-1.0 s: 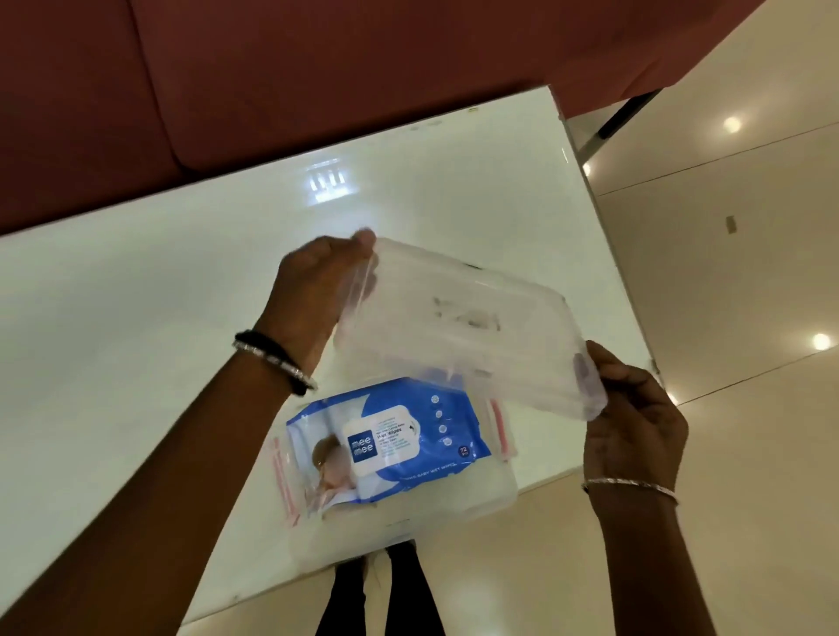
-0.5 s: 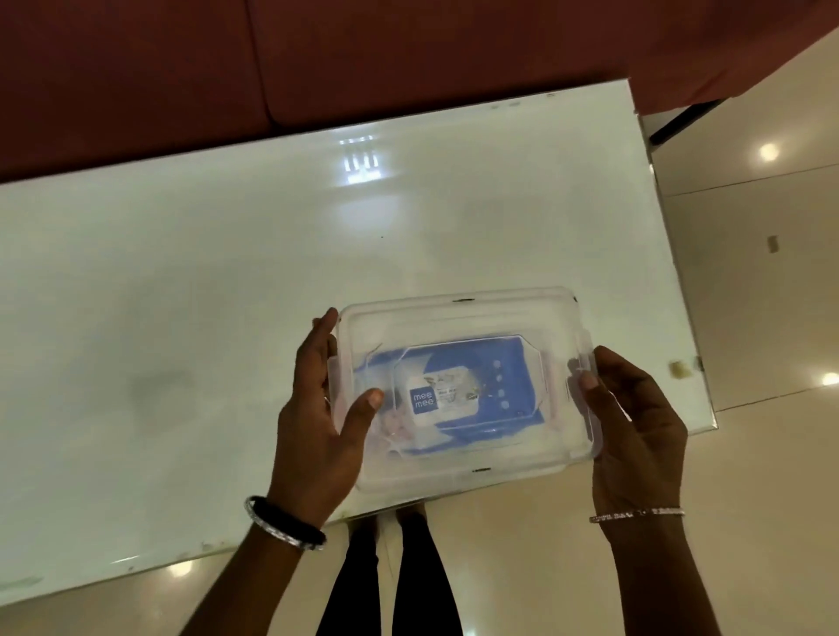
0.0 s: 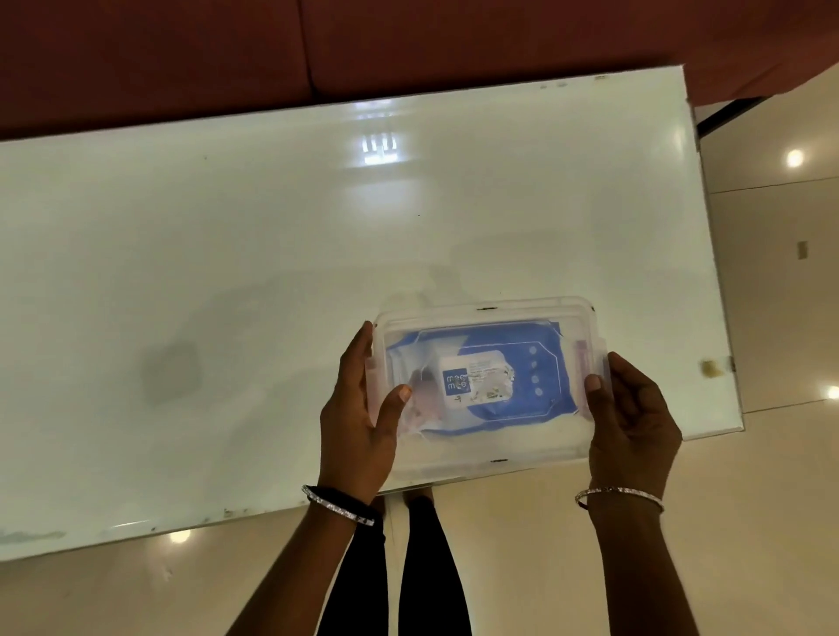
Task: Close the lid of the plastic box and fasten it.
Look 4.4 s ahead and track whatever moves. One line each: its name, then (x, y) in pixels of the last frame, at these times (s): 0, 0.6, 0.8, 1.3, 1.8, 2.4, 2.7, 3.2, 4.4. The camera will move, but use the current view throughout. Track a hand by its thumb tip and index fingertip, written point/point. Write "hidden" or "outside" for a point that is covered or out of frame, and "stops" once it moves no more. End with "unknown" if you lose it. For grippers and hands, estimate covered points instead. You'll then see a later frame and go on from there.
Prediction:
clear plastic lid: (488, 383) (485, 384) (489, 387) (490, 394) (491, 393) (491, 394) (490, 394) (487, 394) (323, 285)
clear plastic box with red latches: (482, 395) (482, 395) (482, 395) (482, 395) (482, 395) (490, 402) (489, 401) (486, 401) (325, 291)
left hand: (405, 382)/(364, 324) (394, 384)/(373, 384) (390, 390)/(373, 381) (391, 400)/(369, 386) (393, 406)/(384, 400) (391, 399)/(365, 387) (394, 403)/(369, 391) (390, 402)/(365, 390) (210, 298)/(189, 289)
right hand: (593, 380)/(614, 359) (588, 379)/(602, 358) (593, 382)/(605, 359) (590, 388)/(607, 368) (588, 394)/(596, 376) (593, 392)/(579, 384) (583, 391)/(585, 378) (596, 392)/(598, 377) (432, 270)/(442, 259)

